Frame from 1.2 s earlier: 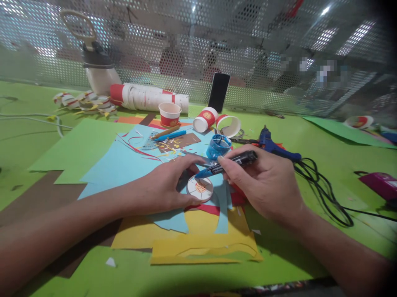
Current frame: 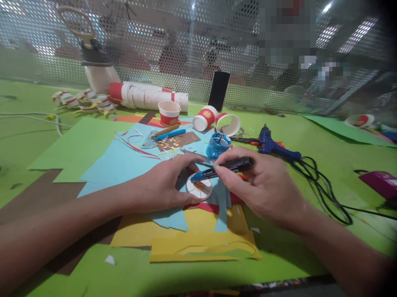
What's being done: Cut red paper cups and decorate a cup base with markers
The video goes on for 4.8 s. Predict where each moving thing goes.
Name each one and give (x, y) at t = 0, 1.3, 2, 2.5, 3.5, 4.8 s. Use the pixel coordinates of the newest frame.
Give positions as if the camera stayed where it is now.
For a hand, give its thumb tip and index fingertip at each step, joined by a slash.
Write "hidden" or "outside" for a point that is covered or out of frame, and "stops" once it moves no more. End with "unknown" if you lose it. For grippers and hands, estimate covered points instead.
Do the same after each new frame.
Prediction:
black marker with blue tip: (222, 170) (226, 164) (225, 164) (224, 165) (229, 164) (225, 168)
right hand: (218, 168)/(217, 171) (220, 158)/(223, 163) (220, 160)/(222, 164) (219, 157)/(225, 170) (224, 155)/(223, 164) (214, 162)/(224, 177)

